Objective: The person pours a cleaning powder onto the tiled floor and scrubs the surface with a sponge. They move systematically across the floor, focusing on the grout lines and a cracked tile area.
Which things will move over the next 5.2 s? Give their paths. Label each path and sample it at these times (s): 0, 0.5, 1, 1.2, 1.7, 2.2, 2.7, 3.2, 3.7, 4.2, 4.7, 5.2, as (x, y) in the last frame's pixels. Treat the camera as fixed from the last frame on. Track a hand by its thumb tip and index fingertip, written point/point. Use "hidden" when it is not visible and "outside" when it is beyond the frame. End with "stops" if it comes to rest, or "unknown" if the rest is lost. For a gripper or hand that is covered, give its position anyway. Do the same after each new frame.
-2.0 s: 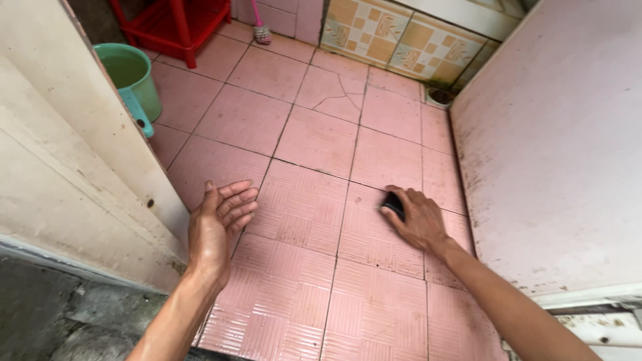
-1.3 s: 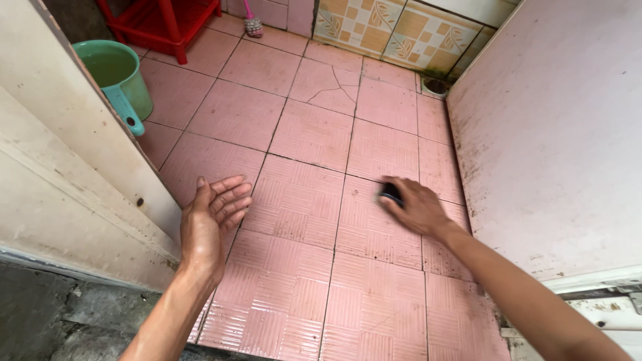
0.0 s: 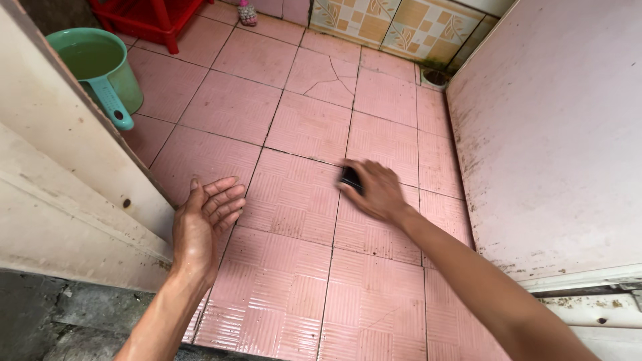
black scrubbing sponge: (352, 179) (330, 169) (370, 163) (292, 148) (198, 180) (186, 152) (252, 187) (125, 148) (254, 187) (251, 189) (247, 192) (177, 164)
left hand: (191, 180)/(234, 182) (185, 181)/(228, 179) (191, 199)/(230, 198) (193, 205)/(231, 203) (195, 220)/(232, 221) (183, 240)/(220, 239) (193, 241)/(231, 240) (199, 241)/(233, 236) (206, 245)/(238, 243) (194, 248)/(230, 244) stops
right hand: (341, 187)/(345, 165) (320, 176)/(326, 153) (358, 164)/(379, 147) (282, 155)/(299, 132) (191, 192)/(183, 164) (180, 165)/(183, 137) (249, 205)/(236, 167) (125, 175)/(108, 141) (251, 200)/(232, 165) (164, 175)/(156, 155) (242, 208)/(229, 172) (178, 182)/(168, 148)

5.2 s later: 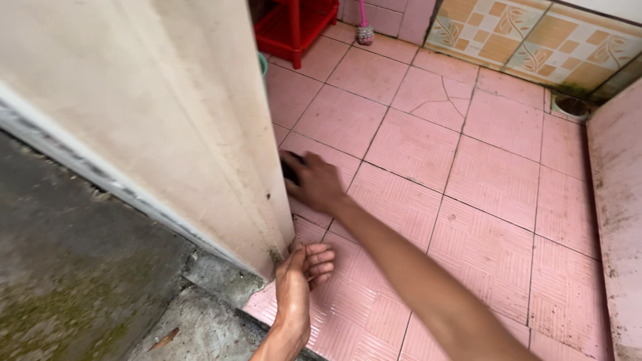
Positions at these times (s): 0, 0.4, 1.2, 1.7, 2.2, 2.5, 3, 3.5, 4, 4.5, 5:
black scrubbing sponge: (291, 168) (314, 170) (303, 212) (355, 141) (293, 186) (331, 131) (303, 188) (356, 109) (289, 115) (480, 104) (365, 148)
left hand: (299, 246)/(327, 249) (302, 239)/(328, 243) (296, 247)/(324, 250) (294, 250)/(323, 253) (289, 249)/(316, 252) (285, 250)/(313, 254) (304, 241)/(329, 246) (300, 229)/(327, 225) (309, 191)/(313, 177) (315, 195)/(318, 182) (336, 186)/(341, 171)
right hand: (289, 184)/(287, 154) (312, 183)/(312, 151) (303, 223)/(303, 188) (343, 150)/(356, 123) (290, 202)/(287, 169) (319, 143)/(327, 116) (302, 202)/(293, 171) (343, 117)/(359, 93) (287, 129)/(289, 102) (462, 106)/(486, 91) (360, 159)/(370, 130)

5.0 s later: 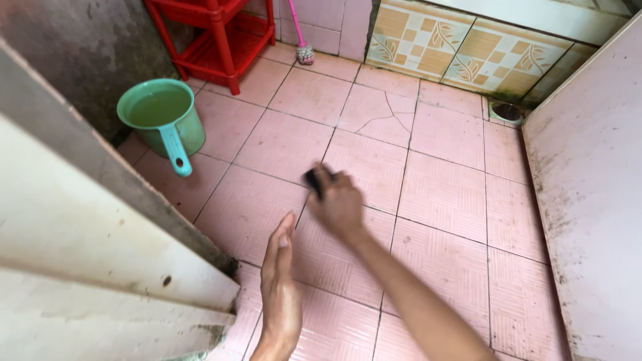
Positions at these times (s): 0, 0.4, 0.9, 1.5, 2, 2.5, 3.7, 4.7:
black scrubbing sponge: (318, 179) (330, 217) (481, 310) (307, 325) outside (262, 328) (262, 323) outside
left hand: (281, 240)/(289, 217) (259, 268)/(285, 240) (233, 312)/(275, 278) (224, 322)/(269, 289) (223, 340)/(271, 309) (213, 346)/(260, 314) outside outside/(233, 356)
right hand: (315, 192)/(320, 161) (325, 228)/(329, 193) (460, 313)/(493, 287) (295, 349)/(316, 307) outside (253, 346)/(270, 306) (250, 350)/(262, 297) outside

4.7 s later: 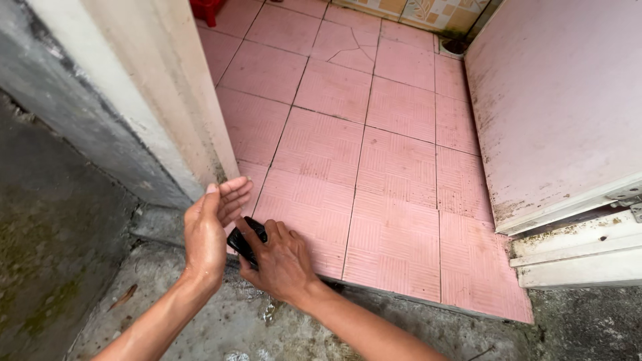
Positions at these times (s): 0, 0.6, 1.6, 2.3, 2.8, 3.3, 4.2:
black scrubbing sponge: (247, 239) (291, 190) (272, 244) (363, 225) (408, 255) (420, 256) (477, 272)
left hand: (209, 183)/(244, 180) (218, 176)/(252, 173) (236, 172)/(269, 170) (236, 171)/(268, 171) (252, 169)/(283, 171) (271, 168)/(300, 172) (285, 171)/(313, 175)
right hand: (247, 258)/(247, 216) (282, 205)/(292, 169) (267, 261)/(275, 219) (353, 234)/(368, 206) (392, 268)/(411, 238) (407, 261)/(434, 237) (459, 275)/(491, 256)

